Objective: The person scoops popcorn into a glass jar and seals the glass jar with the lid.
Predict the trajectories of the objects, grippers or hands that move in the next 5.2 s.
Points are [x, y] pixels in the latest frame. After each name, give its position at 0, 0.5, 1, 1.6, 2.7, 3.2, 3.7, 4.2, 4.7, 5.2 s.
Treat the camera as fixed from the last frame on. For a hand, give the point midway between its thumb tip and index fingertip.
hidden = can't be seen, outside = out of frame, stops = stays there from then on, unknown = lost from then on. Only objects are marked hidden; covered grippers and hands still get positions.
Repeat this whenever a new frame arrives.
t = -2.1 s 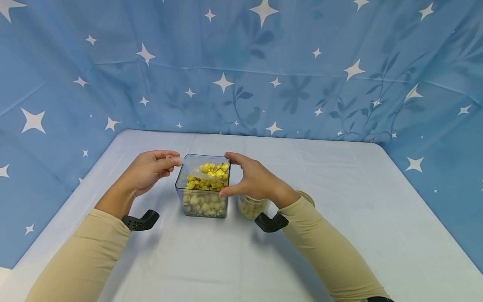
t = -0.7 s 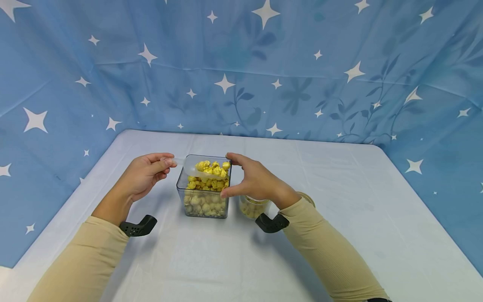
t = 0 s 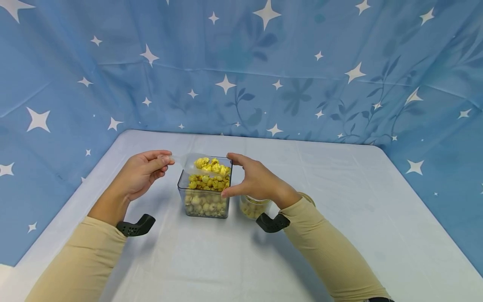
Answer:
translucent plastic scoop: [199, 164] [201, 161] [211, 161] [224, 166] [232, 167] [235, 167] [233, 167] [221, 162] [199, 155] [188, 158]
left hand: [173, 156] [176, 151] [187, 151] [200, 155] [216, 154] [219, 153] [216, 153] [203, 150] [176, 143] [168, 144]
right hand: [226, 173] [237, 171] [254, 181] [258, 184] [259, 185] [259, 185] [259, 185] [259, 185] [250, 172] [228, 172]

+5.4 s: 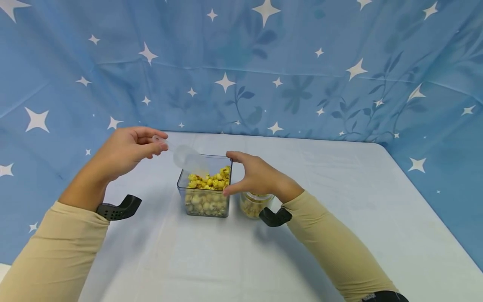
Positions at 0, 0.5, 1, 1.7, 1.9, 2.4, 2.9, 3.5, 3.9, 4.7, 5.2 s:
translucent plastic scoop: [187, 159] [190, 161] [194, 166] [198, 169] [200, 173] [203, 178] [206, 182] [203, 179] [202, 176] [203, 171] [203, 167]
left hand: [170, 142] [182, 143] [192, 148] [192, 150] [198, 158] [201, 166] [205, 169] [197, 164] [190, 158] [185, 155] [184, 153]

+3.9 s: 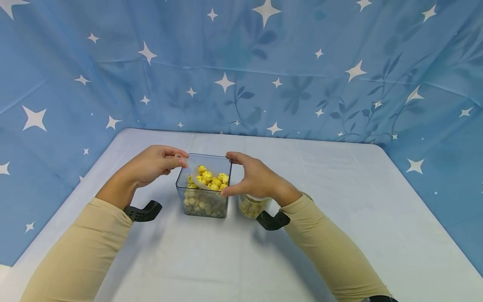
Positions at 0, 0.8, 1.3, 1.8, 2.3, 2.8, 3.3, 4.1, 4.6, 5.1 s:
translucent plastic scoop: [202, 176] [202, 171] [202, 167] [201, 164] [203, 165] [200, 168] [199, 170] [194, 163] stops
left hand: [189, 158] [184, 155] [184, 152] [179, 152] [182, 154] [178, 157] [174, 158] stops

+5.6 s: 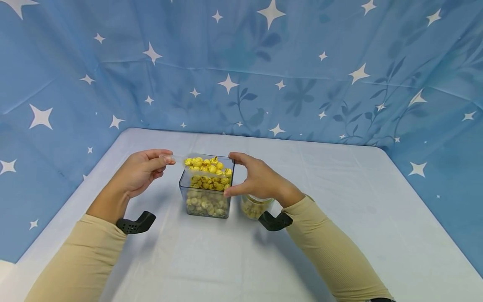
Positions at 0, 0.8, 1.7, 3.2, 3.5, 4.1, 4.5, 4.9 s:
translucent plastic scoop: [198, 165] [201, 172] [200, 172] [209, 159] [219, 161] [230, 165] [236, 166] [238, 168]
left hand: [175, 156] [180, 159] [178, 160] [185, 151] [196, 150] [208, 152] [216, 154] [220, 153]

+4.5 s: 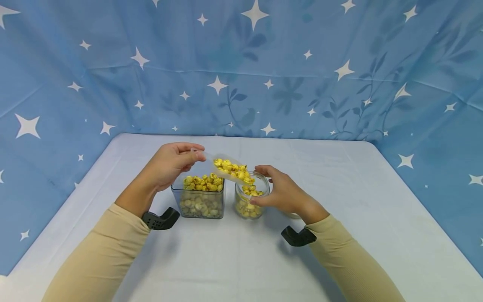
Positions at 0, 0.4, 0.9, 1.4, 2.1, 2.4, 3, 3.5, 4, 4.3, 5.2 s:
translucent plastic scoop: [226, 166] [228, 167] [227, 166] [214, 162] [189, 162] [187, 168] [190, 178] [194, 180] stops
beige round jar lid: [292, 213] [292, 213] [292, 213] [292, 213] [292, 213] [292, 213] [292, 213] [292, 213] [292, 213] [292, 213] [293, 200]
left hand: [206, 155] [210, 154] [209, 154] [193, 150] [164, 149] [164, 154] [175, 163] [175, 161] [229, 171] [251, 176] [261, 184]
right hand: [256, 184] [257, 183] [257, 184] [257, 184] [256, 184] [256, 184] [257, 184] [263, 186] [294, 190] [297, 197] [298, 199]

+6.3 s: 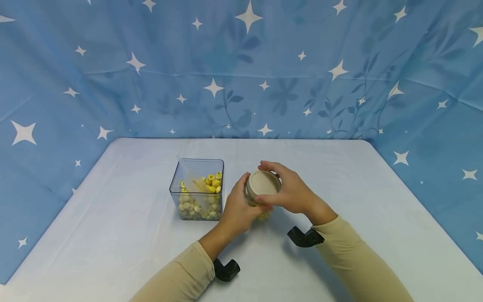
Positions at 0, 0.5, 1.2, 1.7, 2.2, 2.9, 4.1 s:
right hand: [263, 180] [259, 181] [276, 182] [266, 191] stops

